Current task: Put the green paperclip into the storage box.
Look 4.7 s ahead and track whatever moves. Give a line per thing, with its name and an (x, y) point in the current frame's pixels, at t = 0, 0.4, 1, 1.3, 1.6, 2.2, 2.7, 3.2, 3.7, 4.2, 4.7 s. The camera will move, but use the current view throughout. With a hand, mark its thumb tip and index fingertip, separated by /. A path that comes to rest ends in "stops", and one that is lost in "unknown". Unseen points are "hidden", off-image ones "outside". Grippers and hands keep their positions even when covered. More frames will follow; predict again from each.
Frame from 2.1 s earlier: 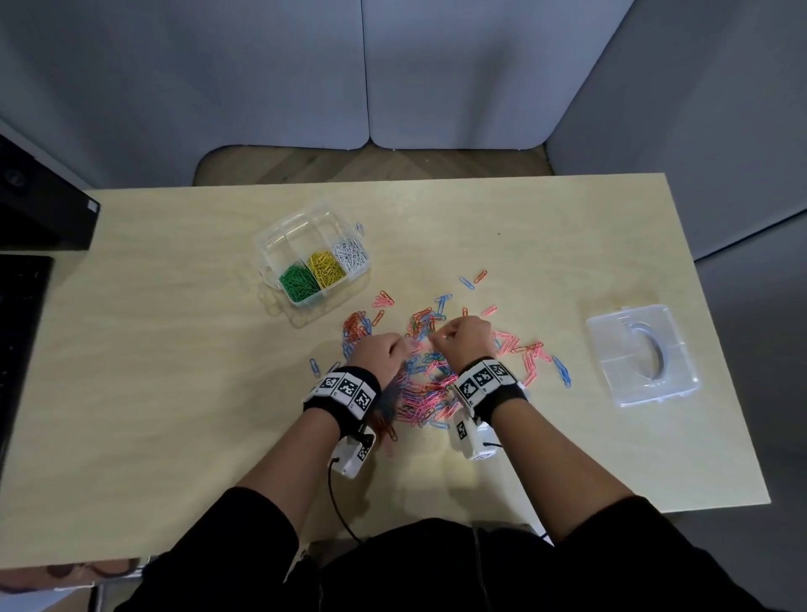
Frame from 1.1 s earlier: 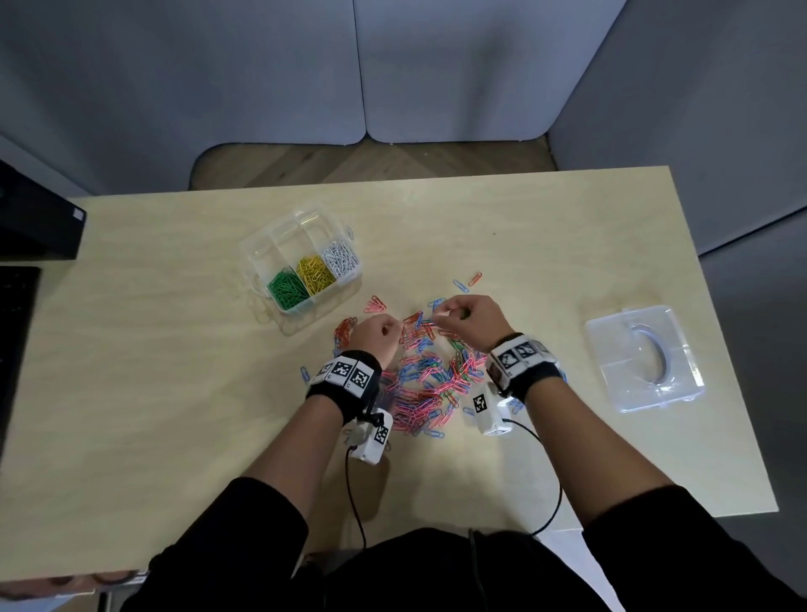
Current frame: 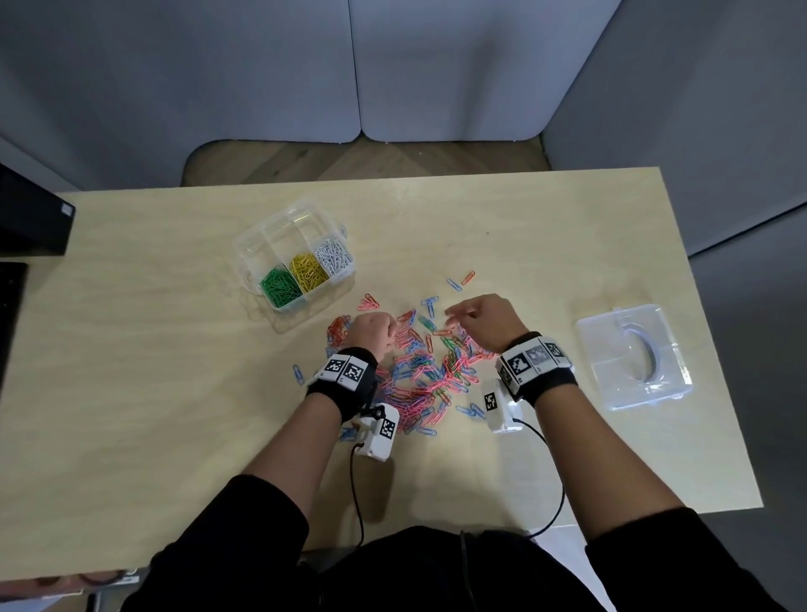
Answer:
bunch of green paperclips: (486, 311) (498, 311) (492, 330) (489, 340) (486, 350) (479, 361) hidden hidden hidden hidden hidden
left hand: (380, 332)/(391, 336) (425, 323)/(428, 318) (409, 313)/(405, 326) (413, 322)/(404, 338) (409, 342)/(423, 352) (396, 352)/(399, 347) (427, 368)/(421, 365) (432, 373)/(423, 371) (420, 361)/(417, 367) (417, 357)/(421, 356) (402, 339)/(422, 345)
right hand: (463, 313)/(446, 314) (472, 309)/(463, 306) (447, 346)/(449, 350) (465, 332)/(460, 324) (472, 329)/(469, 339) (468, 348)/(453, 359) (445, 362)/(453, 364) (486, 361)/(481, 359) (482, 348)/(486, 353) (486, 353)/(497, 355) (500, 348)/(492, 357)

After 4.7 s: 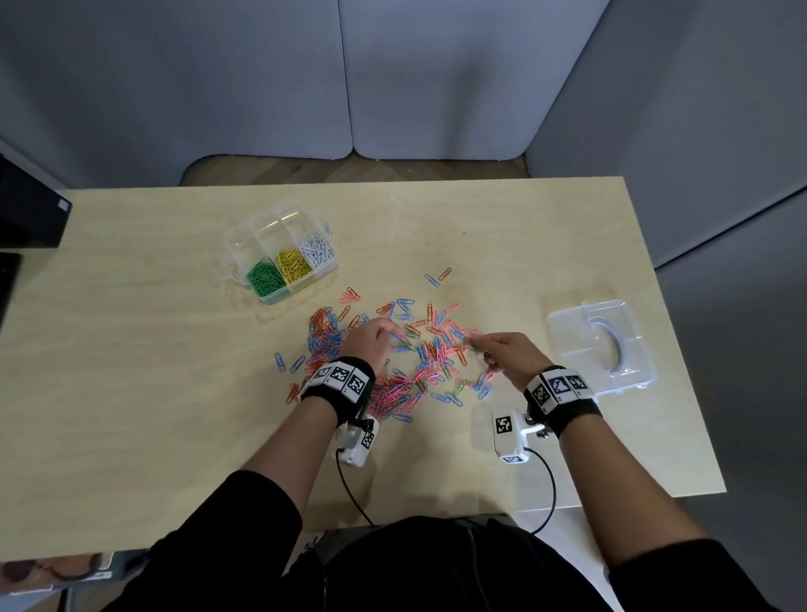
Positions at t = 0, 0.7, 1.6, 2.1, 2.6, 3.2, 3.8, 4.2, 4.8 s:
bunch of green paperclips: hidden hidden hidden hidden (488, 387) (478, 386) (469, 385) hidden hidden
left hand: (380, 328)/(400, 335) (409, 345)/(409, 342) (370, 332)/(371, 349) (386, 360)/(400, 363) (427, 361)/(424, 365) (419, 370)/(410, 380) (419, 382)/(410, 386) (406, 370)/(400, 384) (316, 363)/(312, 368)
right hand: (473, 337)/(466, 346) (474, 351)/(481, 350) (411, 336)/(416, 331) (439, 335)/(435, 329) (474, 373)/(467, 364) (459, 382)/(469, 393) (450, 362)/(450, 367) (452, 365)/(454, 374) (370, 344)/(381, 347)

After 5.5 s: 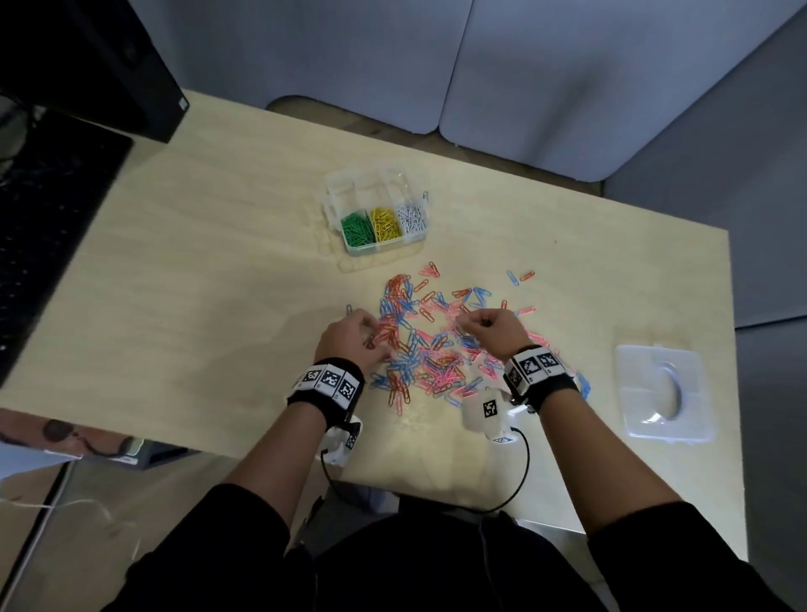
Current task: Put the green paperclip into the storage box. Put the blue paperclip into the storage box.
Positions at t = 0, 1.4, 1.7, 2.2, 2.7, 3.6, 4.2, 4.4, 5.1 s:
bunch of green paperclips: hidden hidden hidden (450, 379) (436, 324) (408, 221) (353, 215) hidden hidden
bunch of green paperclips: hidden hidden hidden hidden hidden (339, 227) (321, 225) (319, 224) (328, 223)
left hand: (393, 348)/(377, 334) (418, 377)/(413, 370) (417, 374)/(414, 374) (366, 330)/(358, 354) (401, 306)/(403, 306) (333, 204)/(359, 207) (321, 224)/(333, 207) (327, 208)/(337, 201) (307, 182)/(345, 207)
right hand: (458, 321)/(468, 337) (456, 319)/(466, 326) (460, 322)/(465, 329) (433, 369)/(415, 369) (521, 350)/(505, 339) (390, 218)/(380, 209) (363, 219)/(350, 203) (379, 227)/(361, 221) (335, 228)/(341, 226)

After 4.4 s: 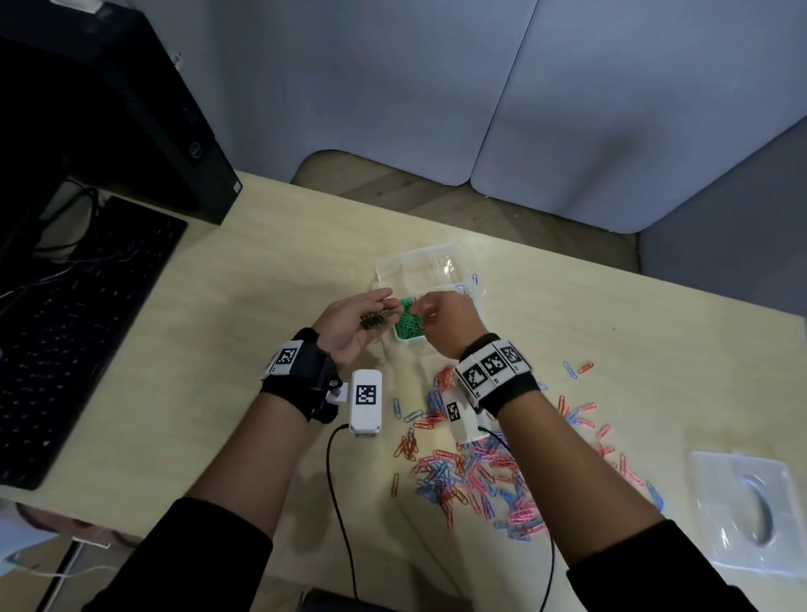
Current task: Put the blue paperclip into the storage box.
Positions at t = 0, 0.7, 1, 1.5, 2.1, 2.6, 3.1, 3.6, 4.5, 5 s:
left hand: (382, 306)/(390, 296) (362, 280)/(398, 300) (363, 279)/(396, 296) (391, 298)/(394, 290) (390, 267)/(406, 274) (393, 340)/(390, 344) (434, 423)/(405, 411) (417, 415)/(412, 413) (433, 491)/(426, 479) (419, 453)/(412, 447)
right hand: (433, 322)/(413, 313) (389, 328)/(395, 325) (394, 317)/(392, 313) (421, 308)/(426, 312) (429, 316)/(419, 309) (413, 278)/(409, 279) (424, 399)/(443, 401) (453, 394)/(457, 399) (447, 474)/(451, 469) (469, 462)/(471, 469)

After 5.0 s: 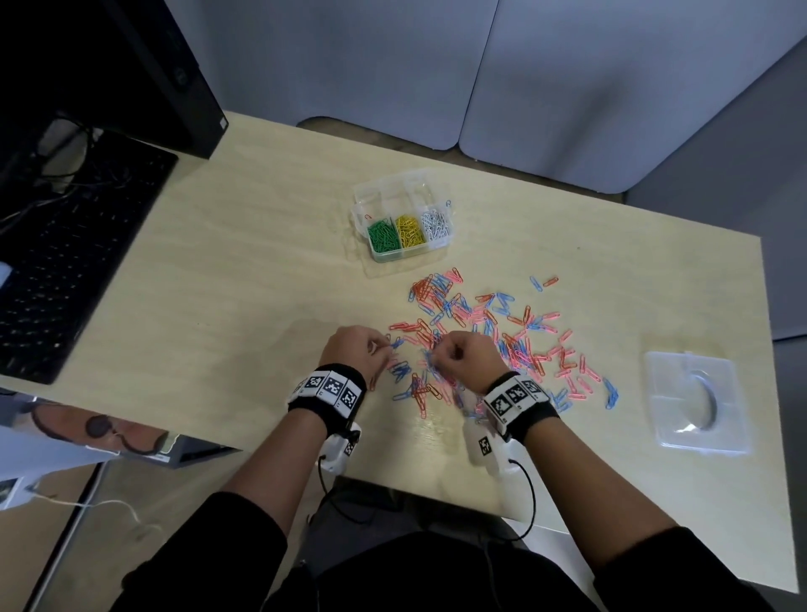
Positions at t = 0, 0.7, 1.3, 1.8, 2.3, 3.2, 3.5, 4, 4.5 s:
bunch of blue paperclips: hidden (443, 349) (428, 359) (417, 367) (470, 363) (472, 365) (496, 358) (501, 352) (506, 345)
left hand: (392, 347)/(387, 345) (396, 333)/(391, 356) (376, 329)/(382, 343) (386, 329)/(394, 330) (409, 386)/(400, 379) (401, 355)/(395, 370) (407, 353)/(405, 366) (422, 376)/(414, 377) (460, 309)/(445, 303)
right hand: (438, 357)/(440, 362) (420, 353)/(429, 356) (406, 355)/(400, 349) (401, 373)/(409, 372) (451, 338)/(463, 357) (448, 368)/(454, 372) (480, 337)/(474, 339) (463, 347)/(467, 349) (503, 326)/(503, 333)

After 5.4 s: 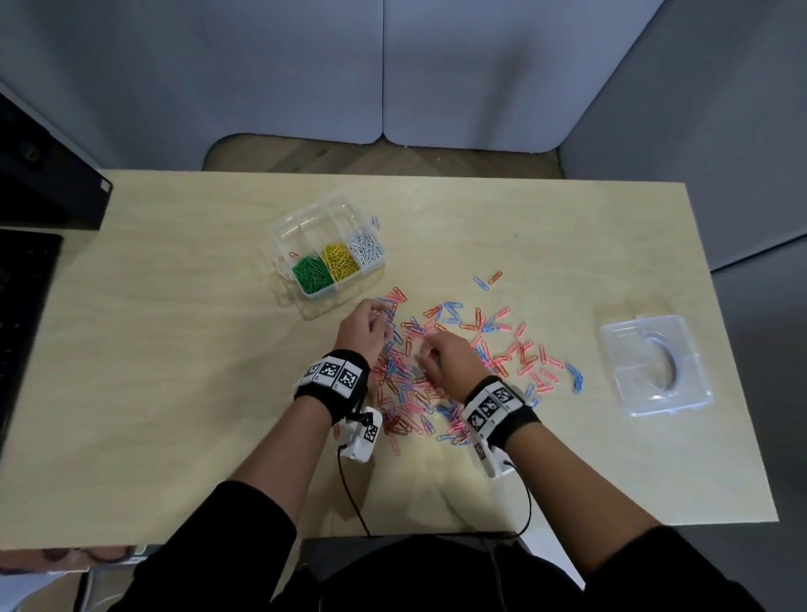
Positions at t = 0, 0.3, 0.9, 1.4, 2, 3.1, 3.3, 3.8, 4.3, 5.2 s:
clear compartment storage box: (328, 251) (328, 251) (328, 251) (328, 251) (328, 251) (299, 253) (301, 254) (306, 264) stops
bunch of blue paperclips: (480, 371) (486, 372) (512, 320) (508, 332) hidden hidden hidden (487, 309) (524, 339) (596, 398)
bunch of blue paperclips: hidden hidden hidden hidden (383, 298) hidden hidden hidden hidden (500, 412)
left hand: (381, 313)/(390, 313) (438, 308)/(448, 303) (445, 310)/(441, 307) (446, 300)/(435, 316) (390, 295)/(396, 296) (377, 227)/(377, 230) (376, 224)/(380, 228) (400, 278)/(401, 279) (399, 284)/(394, 285) (514, 415)/(516, 401)
right hand: (419, 354)/(426, 361) (475, 360)/(458, 348) (491, 327)/(492, 319) (496, 317)/(487, 309) (479, 290)/(491, 292) (476, 296)/(486, 296) (471, 293)/(478, 293) (468, 297)/(476, 298) (456, 269)/(449, 276) (570, 364)/(575, 379)

